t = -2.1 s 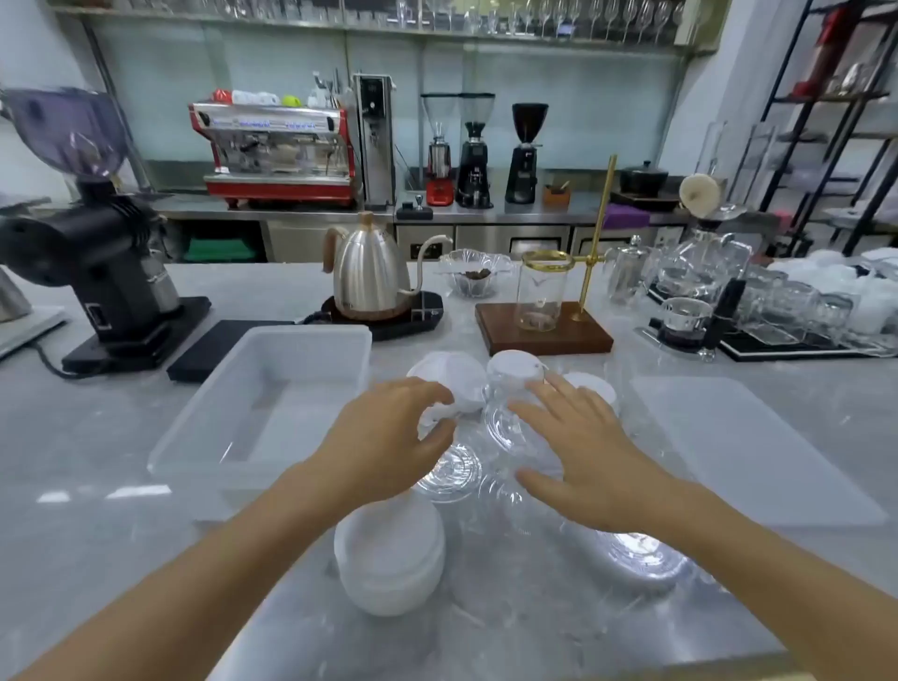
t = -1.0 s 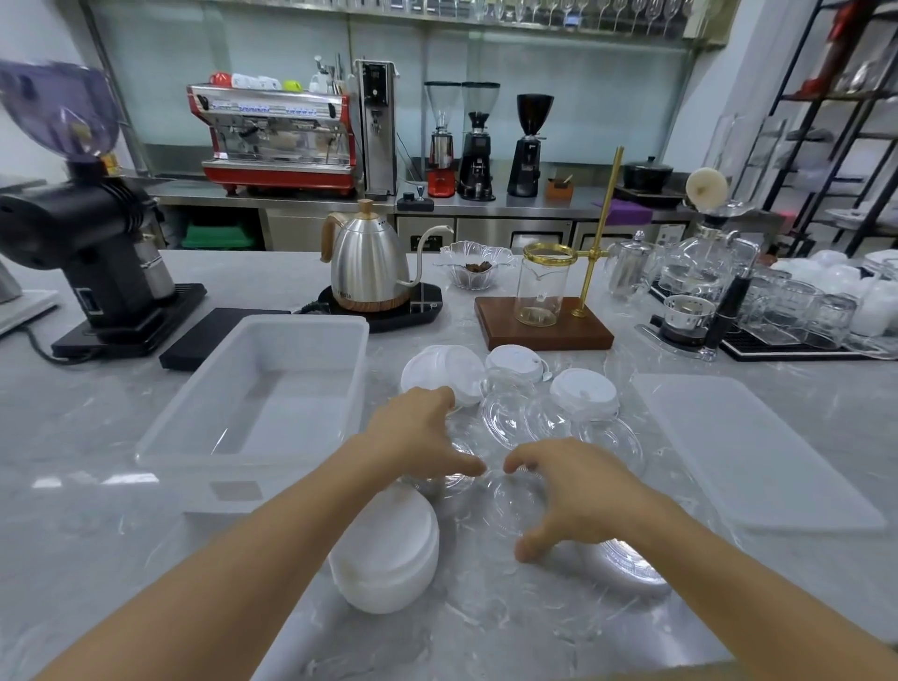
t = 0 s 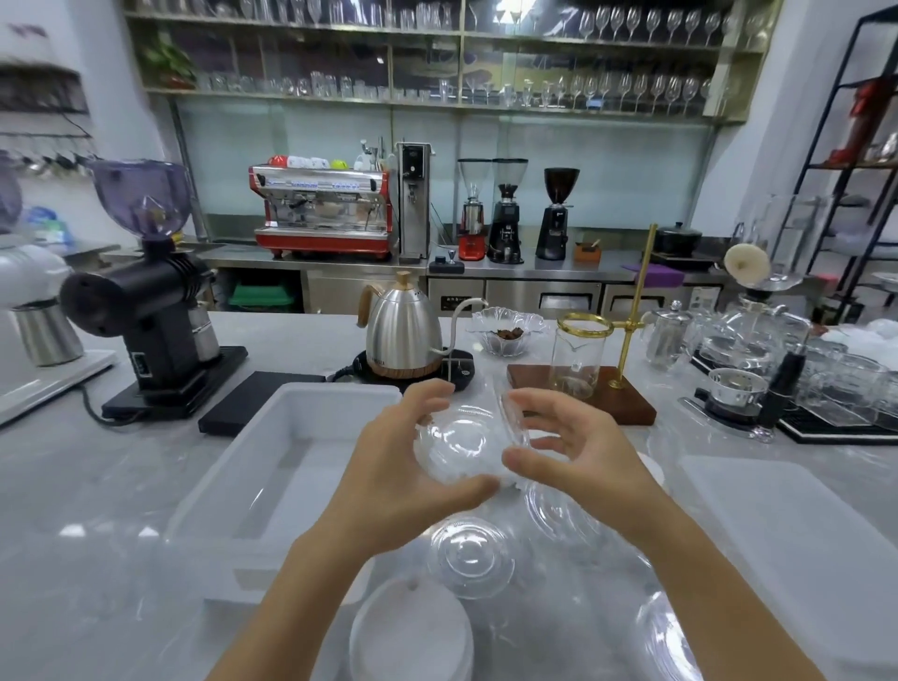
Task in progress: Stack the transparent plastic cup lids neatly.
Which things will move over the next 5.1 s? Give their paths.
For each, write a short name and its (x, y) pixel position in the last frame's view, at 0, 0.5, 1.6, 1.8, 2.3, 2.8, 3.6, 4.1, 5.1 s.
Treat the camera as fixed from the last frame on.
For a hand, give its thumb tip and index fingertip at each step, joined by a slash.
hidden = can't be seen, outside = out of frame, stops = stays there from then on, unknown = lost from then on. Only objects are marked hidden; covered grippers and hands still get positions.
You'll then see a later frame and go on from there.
transparent plastic cup lid (base of stack): (462, 444) (451, 424) (407, 428) (408, 427) (413, 431) (433, 436) (454, 442) (456, 452) (448, 466)
transparent plastic cup lid: (515, 438) (463, 431) hidden hidden hidden hidden hidden hidden hidden
transparent plastic cup lid: (470, 556) (470, 556) (470, 556) (470, 556) (480, 549) (526, 470) (465, 461) hidden hidden
transparent plastic cup lid: (654, 540) (654, 540) (654, 540) (654, 540) (654, 540) (654, 540) (654, 540) (654, 530) (655, 510)
left hand: (501, 491)/(461, 388) (476, 461)/(435, 375) (394, 390)/(415, 370) (392, 391)/(419, 373) (405, 400)/(426, 378) (437, 428)/(437, 397) (469, 462)/(462, 389) (467, 462)/(469, 400) (467, 462)/(471, 404)
right hand: (502, 460)/(505, 396) (469, 490)/(464, 424) (441, 570)/(462, 479) (436, 570)/(461, 478) (438, 589)/(457, 476) (508, 460)/(514, 448) (466, 481)/(460, 422) (512, 445)/(506, 411) (622, 528)/(652, 475)

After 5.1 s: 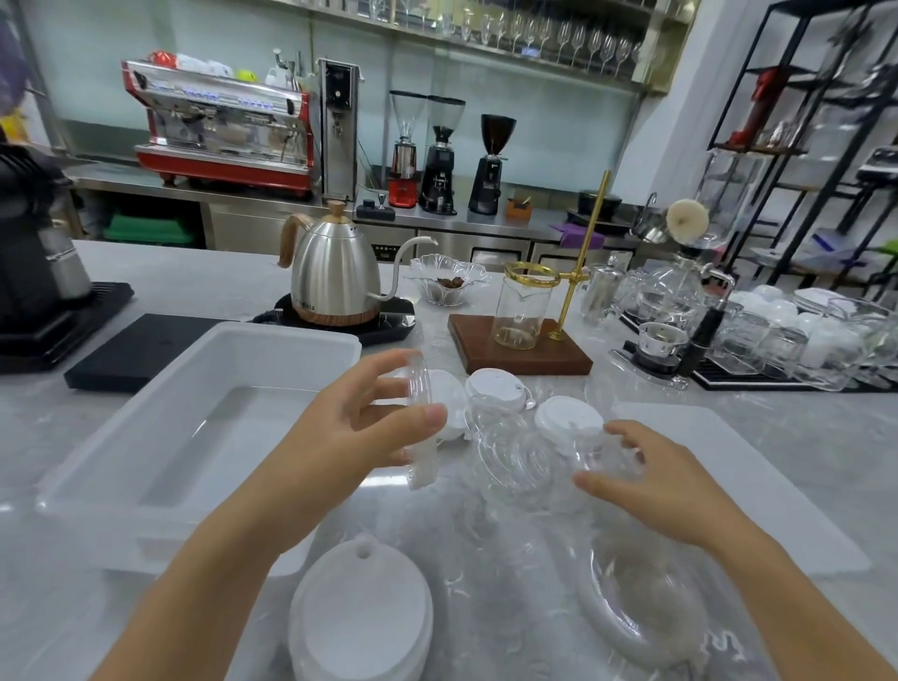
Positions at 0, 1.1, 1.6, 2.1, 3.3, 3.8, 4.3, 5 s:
transparent plastic cup lid (base of stack): (420, 421) (406, 397) (412, 406) (405, 405) (407, 411) (421, 425) (433, 420) (437, 430)
transparent plastic cup lid: (606, 456) (415, 396) hidden hidden hidden hidden hidden hidden
transparent plastic cup lid: (519, 461) (519, 461) (519, 461) (519, 461) (532, 415) (464, 409) (454, 411) hidden
left hand: (436, 416)/(432, 351) (416, 406)/(413, 342) (433, 402)/(430, 346) (428, 412)/(426, 354) (415, 410)/(418, 352) (442, 456)/(433, 366) (455, 465)/(440, 363) (460, 493)/(450, 379)
right hand: (573, 475)/(598, 422) (412, 424)/(415, 356) (414, 435)/(415, 352) (407, 448)/(409, 358) (500, 407)/(540, 375) (469, 410)/(457, 364) (452, 424)/(437, 368) (466, 432)/(432, 392)

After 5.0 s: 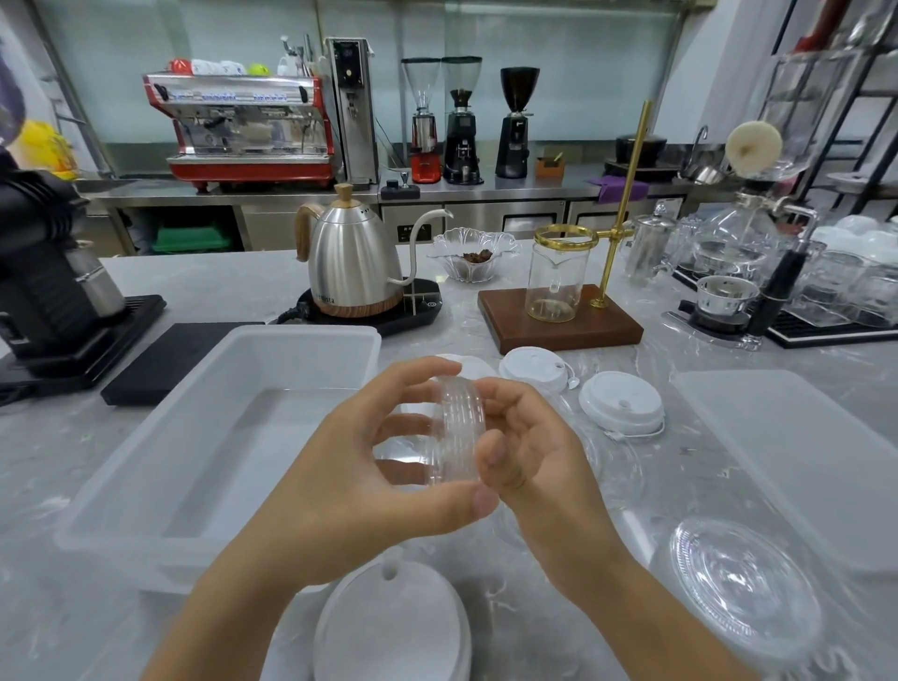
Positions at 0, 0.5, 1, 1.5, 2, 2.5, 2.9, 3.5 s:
transparent plastic cup lid (base of stack): (457, 438) (424, 430) (417, 426) (419, 425) (422, 425) (508, 441) (469, 438) (478, 439)
transparent plastic cup lid: (600, 463) (600, 463) (547, 425) (544, 412) (546, 376) (597, 376) (554, 459) (521, 436)
left hand: (489, 514)/(471, 375) (432, 444)/(436, 359) (415, 431)/(435, 358) (419, 432)/(438, 361) (428, 433)/(439, 358) (543, 486)/(514, 367) (477, 410)/(501, 381) (477, 416)/(494, 396)
right hand: (484, 449)/(453, 390) (534, 433)/(570, 389) (515, 433)/(569, 384) (496, 430)/(548, 362) (510, 399)/(557, 328) (539, 394)/(540, 313) (482, 476)/(497, 342) (447, 511)/(465, 368)

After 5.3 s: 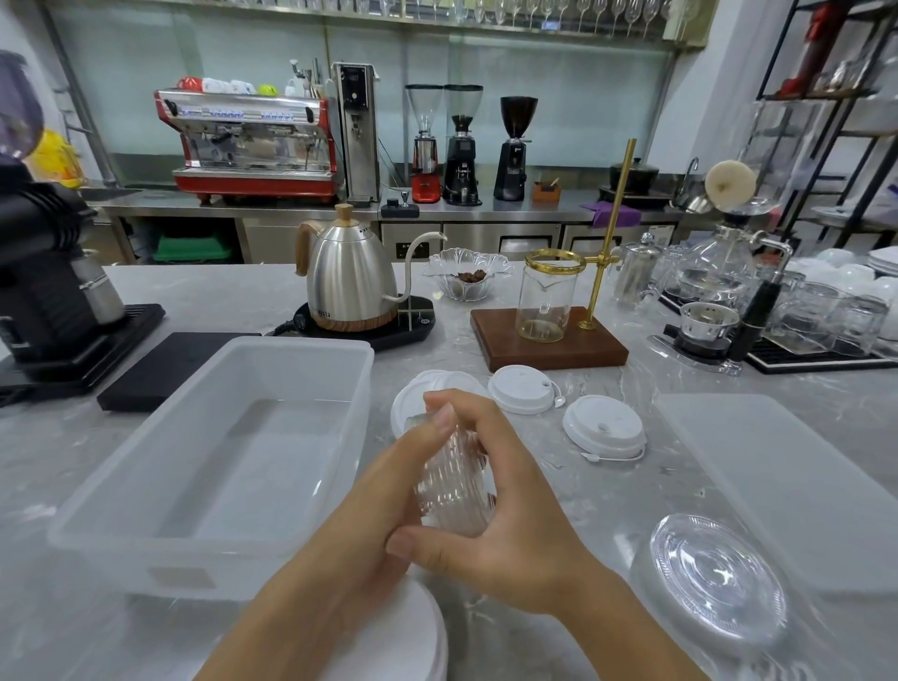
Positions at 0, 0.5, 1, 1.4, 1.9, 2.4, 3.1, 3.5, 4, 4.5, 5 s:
transparent plastic cup lid (base of stack): (452, 477) (439, 479) (438, 489) (450, 501) (449, 500) (449, 495) (437, 471) (455, 474) (456, 473) (467, 479) (468, 483)
small stack of transparent cup lids: (716, 580) (716, 580) (716, 580) (716, 580) (698, 588) (684, 544) (490, 444) (492, 462) hidden hidden hidden
right hand: (387, 537)/(424, 401) (416, 514)/(426, 380) (467, 482)/(476, 400) (655, 533)/(645, 465) (655, 632)/(649, 496) (652, 598)/(637, 492) (480, 466)/(464, 391) (476, 484)/(466, 395) (450, 509)/(463, 402) (455, 528)/(460, 405) (449, 528)/(451, 412)

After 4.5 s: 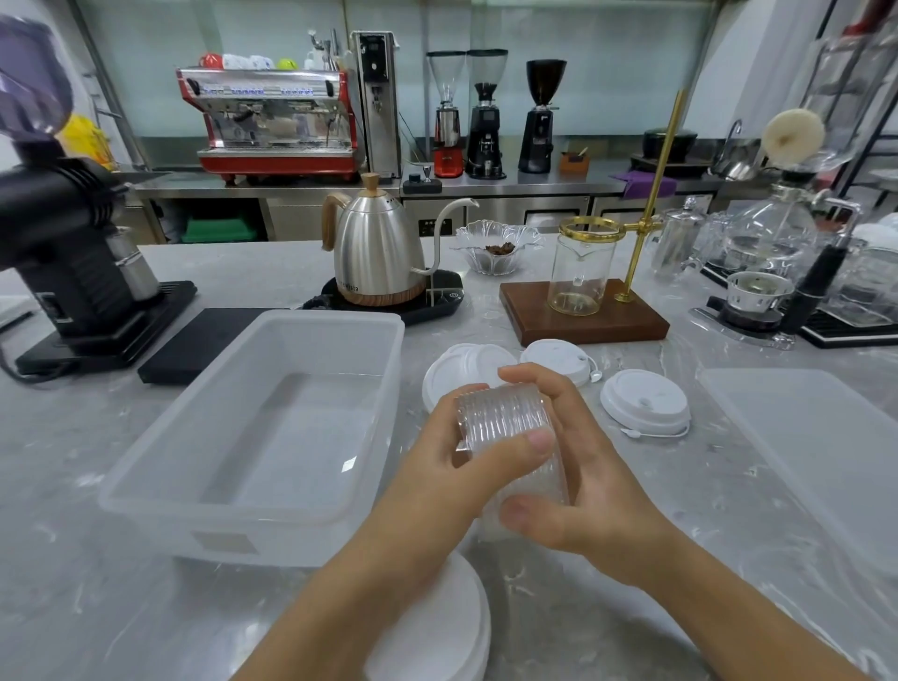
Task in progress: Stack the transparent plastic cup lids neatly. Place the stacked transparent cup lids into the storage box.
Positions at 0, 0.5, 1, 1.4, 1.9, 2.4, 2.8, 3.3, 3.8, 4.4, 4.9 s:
transparent plastic cup lid (base of stack): (509, 452) (510, 456) (493, 458) (482, 438) (512, 433) (515, 432) (521, 436) (522, 413) (320, 309) (290, 351) (295, 378)
left hand: (541, 449)/(520, 408) (553, 477)/(501, 385) (542, 478)/(528, 411) (538, 471)/(476, 353) (547, 454)/(494, 354) (512, 429)/(487, 390) (514, 437)/(494, 396) (527, 409)/(488, 368) (298, 288)/(305, 300) (276, 338)/(284, 373) (269, 360)/(276, 392)
right hand: (499, 501)/(500, 375) (492, 501)/(493, 382) (513, 471)/(506, 350) (510, 422)/(463, 411) (559, 405)/(487, 395) (530, 425)/(525, 381) (526, 427)/(533, 377) (531, 396)/(526, 353) (338, 280)/(353, 270) (303, 327)/(327, 335) (308, 355)/(327, 359)

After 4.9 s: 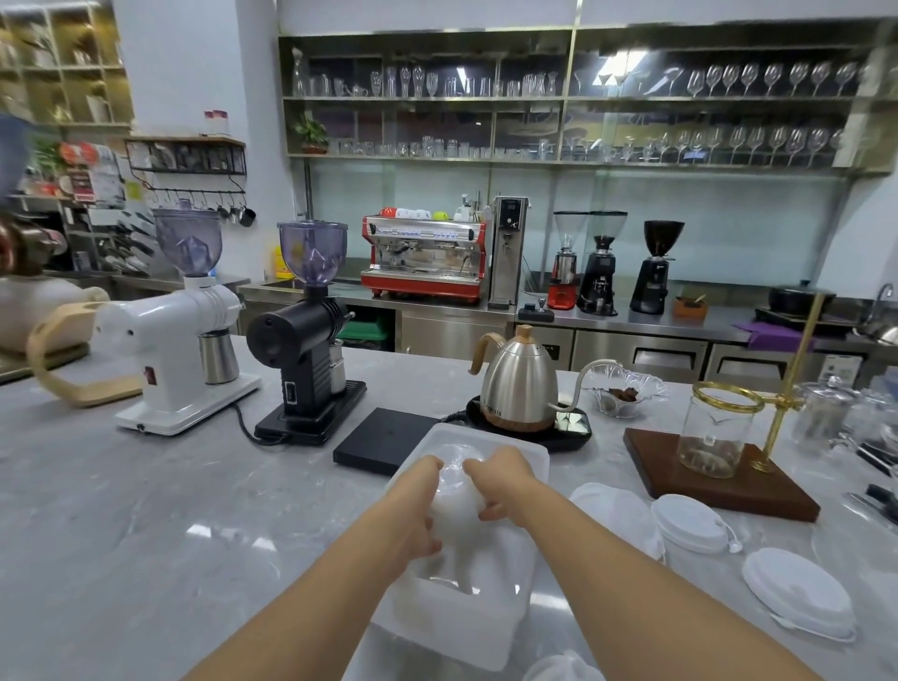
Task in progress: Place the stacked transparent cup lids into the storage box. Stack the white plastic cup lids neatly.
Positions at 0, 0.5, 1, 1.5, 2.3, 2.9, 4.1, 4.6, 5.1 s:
white plastic cup lid: (627, 520) (627, 520) (627, 520) (627, 520) (627, 520) (627, 520) (660, 526) (651, 524) (683, 505)
white plastic cup lid: (603, 513) (603, 513) (603, 513) (603, 513) (603, 513) (603, 513) (603, 513) (616, 521) (627, 514)
left hand: (444, 466)/(436, 492) (443, 465)/(437, 495) (434, 464)/(435, 488) (434, 464)/(440, 493) (430, 460)/(435, 492) (536, 454)/(532, 442) (605, 531)/(616, 546) (594, 526)/(580, 511) (601, 507)/(615, 517)
right hand: (468, 466)/(480, 472) (471, 469)/(482, 479) (480, 474)/(476, 477) (476, 464)/(484, 461) (494, 471)/(485, 470) (616, 435)/(606, 419) (633, 544)/(651, 508) (624, 547)/(646, 502) (676, 512)/(680, 494)

